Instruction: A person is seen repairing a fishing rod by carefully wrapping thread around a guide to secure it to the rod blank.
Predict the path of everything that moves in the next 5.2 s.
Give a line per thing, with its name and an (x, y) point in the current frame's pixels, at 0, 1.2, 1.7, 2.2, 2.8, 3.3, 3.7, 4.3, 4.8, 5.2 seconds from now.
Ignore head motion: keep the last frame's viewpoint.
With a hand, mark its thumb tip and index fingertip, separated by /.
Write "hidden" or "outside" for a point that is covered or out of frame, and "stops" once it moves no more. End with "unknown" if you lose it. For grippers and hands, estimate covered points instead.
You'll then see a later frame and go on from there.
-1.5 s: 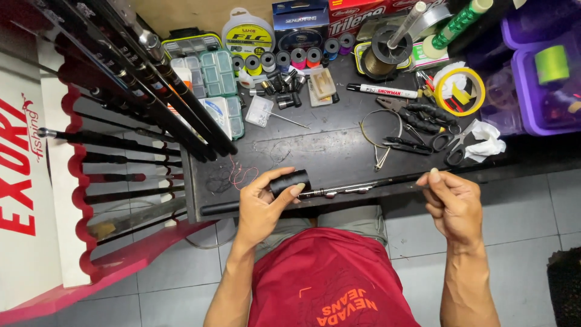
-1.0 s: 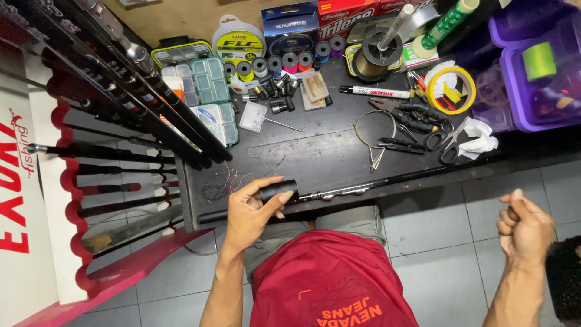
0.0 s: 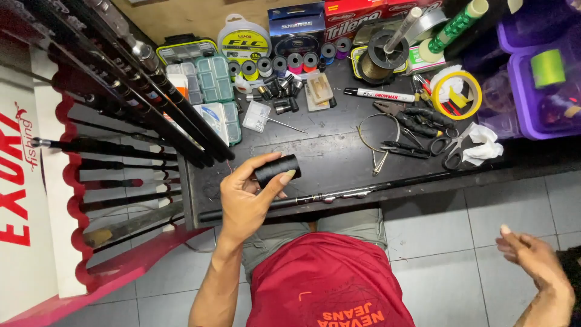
black thread spool: (278, 171) (266, 175) (255, 168) (276, 160) (282, 160) (281, 149) (282, 150) (312, 161) (304, 176) (301, 198)
black-handled scissors: (452, 147) (452, 147) (452, 147) (452, 147) (449, 141) (459, 142) (483, 143) (349, 178) (368, 180) (389, 175)
left hand: (289, 176)/(281, 156) (269, 178)/(265, 161) (258, 169)/(252, 154) (284, 166)/(271, 147) (287, 167)/(278, 147) (285, 163)/(273, 139) (285, 163)/(273, 138) (316, 174)/(306, 150) (319, 190)/(306, 162) (303, 190)/(303, 163)
right hand: (503, 228)/(503, 238) (567, 217)/(564, 222) unknown

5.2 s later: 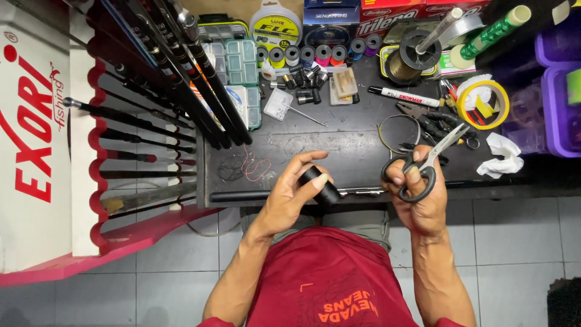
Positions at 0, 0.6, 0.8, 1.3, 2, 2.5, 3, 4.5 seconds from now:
black thread spool: (320, 186) (302, 199) (304, 202) (309, 210) (289, 204) (306, 204) (326, 177) (374, 56)
black-handled scissors: (420, 169) (440, 164) (391, 223) (366, 226) (452, 134) (448, 125) stops
left hand: (323, 179)/(325, 153) (317, 195)/(334, 168) (318, 198)/(339, 165) (318, 208)/(353, 171) (305, 202)/(326, 165) (321, 205)/(346, 170) (340, 181)/(364, 156) (378, 74)/(382, 54)
right hand: (410, 166)/(417, 155) (413, 176)/(427, 141) (382, 240)/(369, 205) (356, 242)/(341, 216) (440, 142)/(461, 136) (439, 121)/(440, 123) (409, 170)/(398, 178) (422, 186)/(413, 198)

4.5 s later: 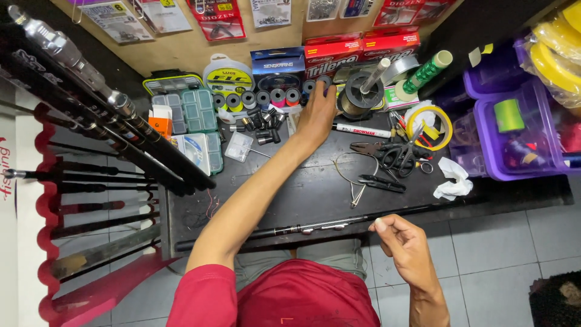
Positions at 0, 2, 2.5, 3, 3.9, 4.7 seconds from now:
black thread spool: (329, 94) (318, 114) stops
length of thin black thread: hidden hidden hidden hidden (275, 271) (243, 267)
right hand: (379, 223)/(372, 234) (507, 239)/(511, 249) (423, 237)/(426, 233) (318, 269)/(324, 263) (308, 260)/(311, 257) (346, 218)/(349, 219)

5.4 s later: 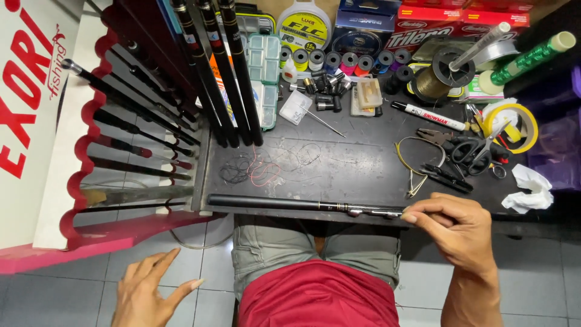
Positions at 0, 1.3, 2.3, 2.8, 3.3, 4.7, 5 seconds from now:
length of thin black thread: (368, 216) (343, 234) (361, 231) (350, 238) (351, 240) (368, 213) (371, 212)
left hand: (196, 283)/(179, 250) outside (318, 226)/(327, 210) unknown
right hand: (404, 213)/(407, 213) (369, 230)/(370, 231) (377, 233)/(379, 232) (372, 236)/(374, 236) (372, 236)/(374, 236) (372, 214)/(376, 212) (376, 214)/(379, 213)

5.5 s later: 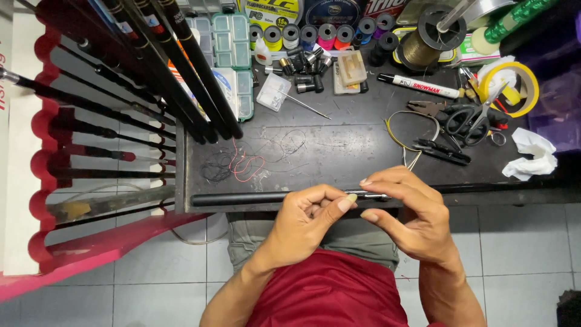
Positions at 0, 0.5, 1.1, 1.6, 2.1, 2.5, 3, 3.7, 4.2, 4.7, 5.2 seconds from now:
length of thin black thread: (357, 197) (364, 208) (364, 200) (362, 205) (369, 210) (369, 206) (395, 209) (358, 230) (278, 199) (283, 185) (311, 187)
left hand: (350, 200)/(356, 201) (356, 211)/(359, 208) (348, 212)/(351, 208) (350, 216)/(350, 216) (359, 222)/(360, 216) (358, 217)/(357, 214) (331, 228)/(329, 234) (266, 214)/(265, 223) (253, 196)/(251, 203) (261, 181)/(260, 187) (291, 184)/(289, 191)
right hand: (364, 211)/(365, 188) (364, 207)/(364, 211) (404, 201)/(380, 196) (380, 204)/(375, 207) (375, 204)/(375, 213) (383, 198)/(382, 209) (457, 194)/(453, 211) (445, 246)/(467, 262) (474, 273)/(499, 296) (471, 304)/outside (416, 255)/(423, 270)

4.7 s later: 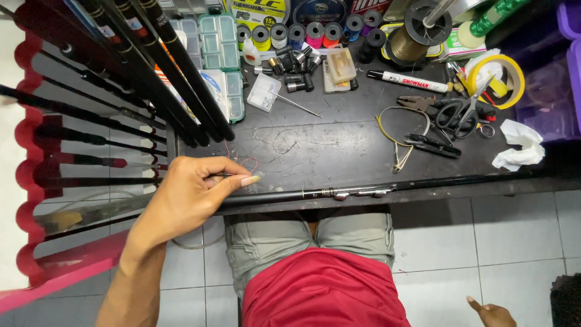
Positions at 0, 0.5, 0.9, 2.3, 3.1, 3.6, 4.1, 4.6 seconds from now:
length of thin black thread: (272, 183) (300, 183) (319, 195) (342, 207) (377, 193) (353, 187) (384, 190) (414, 192)
left hand: (251, 179)/(250, 186) (279, 181)/(278, 188) (302, 195)/(304, 201) (236, 160)/(237, 167) (306, 168)/(304, 175) (332, 186)/(336, 194) (282, 220)/(283, 241) (288, 225)/(291, 243)
right hand: (467, 293)/(481, 319) (410, 247)/(417, 261) (356, 200)/(332, 176) (448, 257)/(444, 272) (447, 227)/(445, 231) (361, 192)/(353, 208) (500, 161)/(483, 178) (557, 190)/(570, 199)

